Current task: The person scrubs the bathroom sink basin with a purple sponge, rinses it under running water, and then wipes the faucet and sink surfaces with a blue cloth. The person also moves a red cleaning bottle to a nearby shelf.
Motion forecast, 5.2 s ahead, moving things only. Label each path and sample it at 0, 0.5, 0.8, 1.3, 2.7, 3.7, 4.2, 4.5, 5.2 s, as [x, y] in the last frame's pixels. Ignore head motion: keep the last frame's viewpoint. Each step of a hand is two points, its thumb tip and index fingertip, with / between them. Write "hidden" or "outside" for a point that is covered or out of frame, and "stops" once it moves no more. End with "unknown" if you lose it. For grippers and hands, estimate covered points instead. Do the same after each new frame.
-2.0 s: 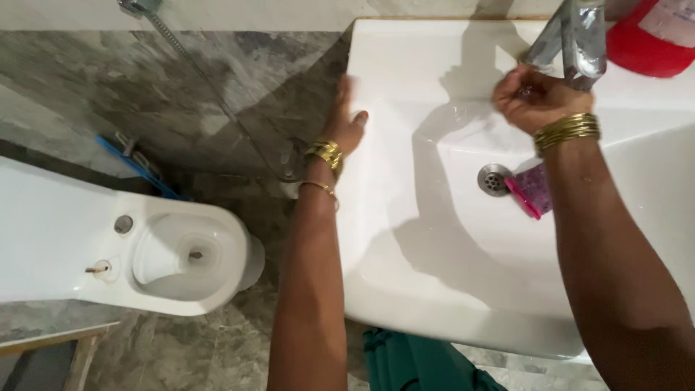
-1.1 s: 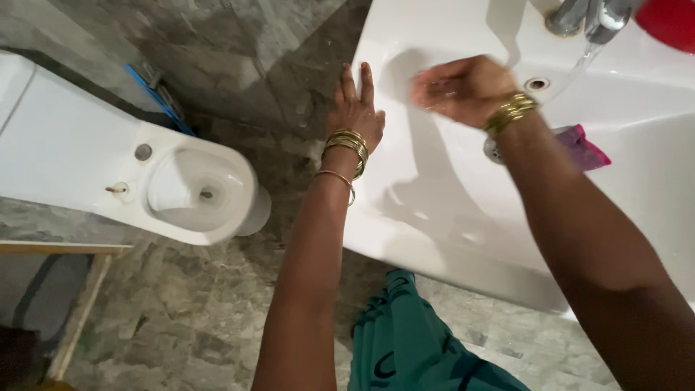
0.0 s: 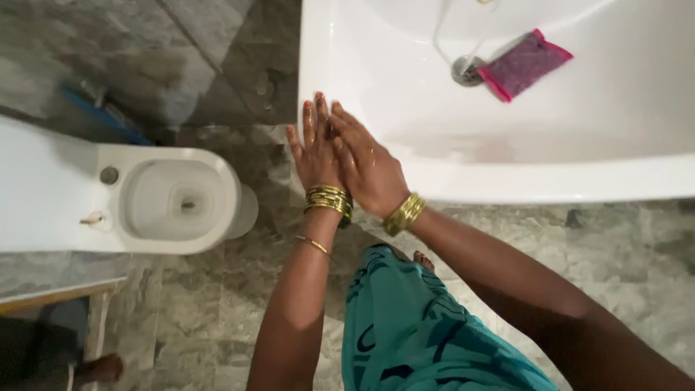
left hand: [354, 130]/[334, 90] [425, 136]/[405, 138] [429, 142]/[407, 141] [419, 130]/[406, 134] [477, 37]/[472, 34] outside outside/[439, 3] outside outside
right hand: [337, 143]/[338, 116] [496, 125]/[505, 129] outside [477, 60]/[458, 79] [620, 11]/outside outside outside outside outside

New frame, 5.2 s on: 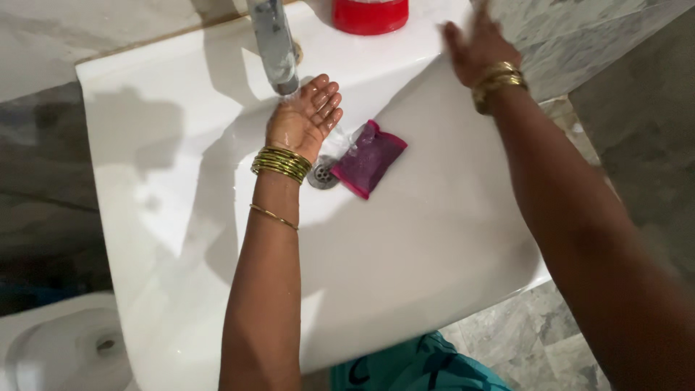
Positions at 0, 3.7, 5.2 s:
purple sponge with pink edges: [369, 159] [347, 152] [320, 168]
left hand: [312, 85]/[326, 80] [354, 157]/[351, 146] [333, 166]/[325, 155]

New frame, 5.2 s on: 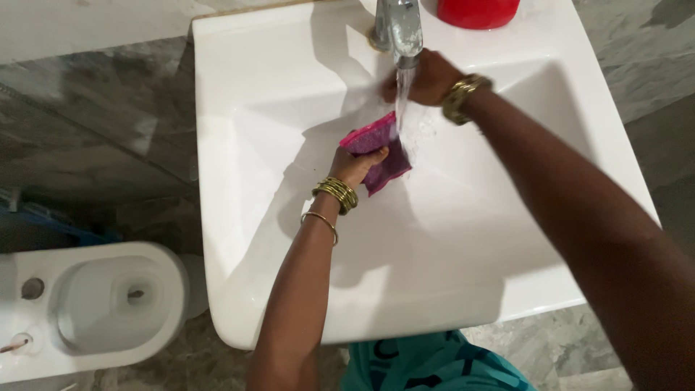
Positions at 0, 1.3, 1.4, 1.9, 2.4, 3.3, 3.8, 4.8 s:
purple sponge with pink edges: [378, 151] [401, 132] [403, 129] [394, 142] [406, 132] [384, 134] [344, 136] [288, 137]
left hand: [388, 152]/[378, 141] [355, 116]/[384, 124] [356, 116]/[386, 124] [395, 133]/[392, 121] [408, 119]/[403, 130] [375, 111]/[384, 117] [359, 142]/[338, 114] [296, 134]/[273, 121]
right hand: [387, 90]/[387, 91] [381, 123]/[390, 118] [375, 118]/[386, 115] [396, 102]/[396, 108] [399, 89]/[395, 89] [388, 126]/[398, 97] [372, 98]/[362, 109] [395, 95]/[384, 102]

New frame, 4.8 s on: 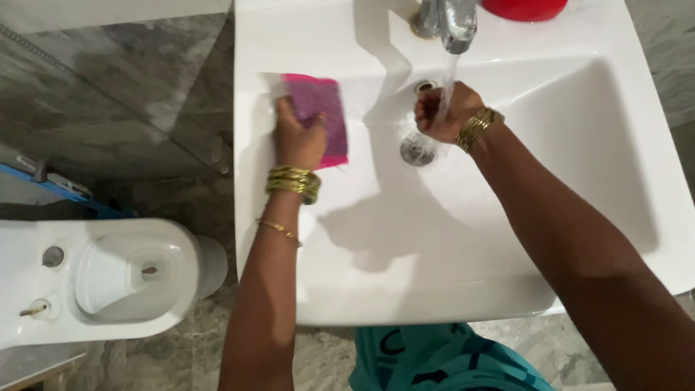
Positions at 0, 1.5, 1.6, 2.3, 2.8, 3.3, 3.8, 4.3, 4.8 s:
purple sponge with pink edges: [316, 119] [431, 122] [429, 124] [424, 125] [442, 114] [456, 103] [451, 89] [457, 87] [429, 137]
left hand: [324, 117]/[301, 102] [433, 87]/[440, 90] [428, 87]/[436, 91] [405, 64]/[425, 85] [437, 89]/[440, 68] [454, 119]/[438, 63] [451, 123]/[443, 117] [448, 116]/[443, 120] [430, 141]/[423, 152]

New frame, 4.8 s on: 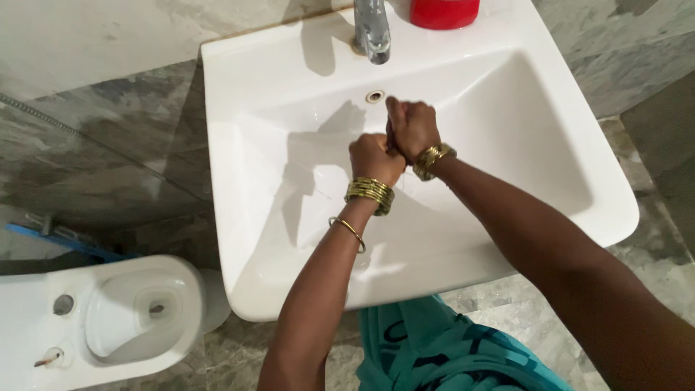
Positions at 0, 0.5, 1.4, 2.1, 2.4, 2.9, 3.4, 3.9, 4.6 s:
purple sponge with pink edges: [392, 139] [391, 134] [400, 144] [390, 152] [389, 156] [376, 147] [363, 143] [376, 131] [379, 142]
red cleaning bottle with white cap: [444, 12] [444, 12] [444, 12] [444, 12] [444, 12] [444, 12] [444, 12] [444, 12] outside
left hand: [395, 143]/[389, 154] [399, 149]/[393, 158] [400, 152]/[401, 153] [391, 160]/[394, 158] [388, 163]/[390, 164] [377, 155]/[372, 162] [363, 153]/[360, 159] [374, 143]/[370, 147] [373, 156]/[364, 155]
right hand: [387, 87]/[391, 124] [394, 98]/[394, 126] [398, 100]/[398, 134] [389, 115]/[389, 129] [379, 126]/[388, 133] outside outside outside/[381, 5] outside

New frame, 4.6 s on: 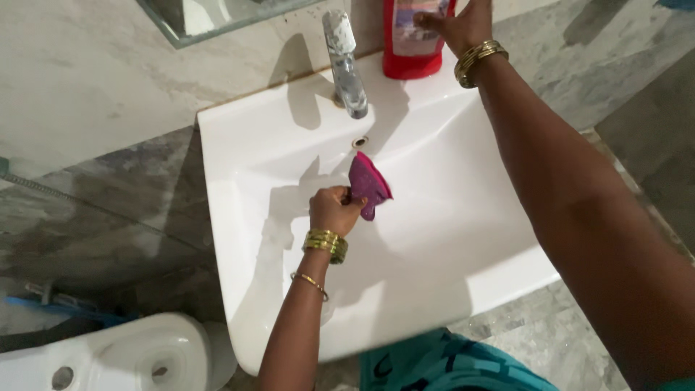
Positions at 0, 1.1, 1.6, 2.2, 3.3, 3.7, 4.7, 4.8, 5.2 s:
purple sponge with pink edges: [369, 185] [385, 189] [401, 191] [387, 184] [396, 161] [397, 162] [512, 153] [544, 145] outside
red cleaning bottle with white cap: [416, 30] [488, 96] [496, 115] [487, 132] [538, 123] [551, 125] outside outside outside
left hand: [365, 199]/[357, 198] [382, 205]/[373, 206] [392, 207]/[387, 201] [381, 199]/[373, 196] [381, 162]/[387, 158] [381, 159]/[385, 155] [512, 149]/[502, 162] [543, 148]/[534, 158] outside/[691, 156]
right hand: [419, 19]/outside [468, 107]/[495, 68] [458, 138]/[483, 96] [456, 148]/[484, 106] [474, 145]/[507, 105] [480, 146]/[517, 103] [629, 147]/[688, 102] [665, 152]/outside outside

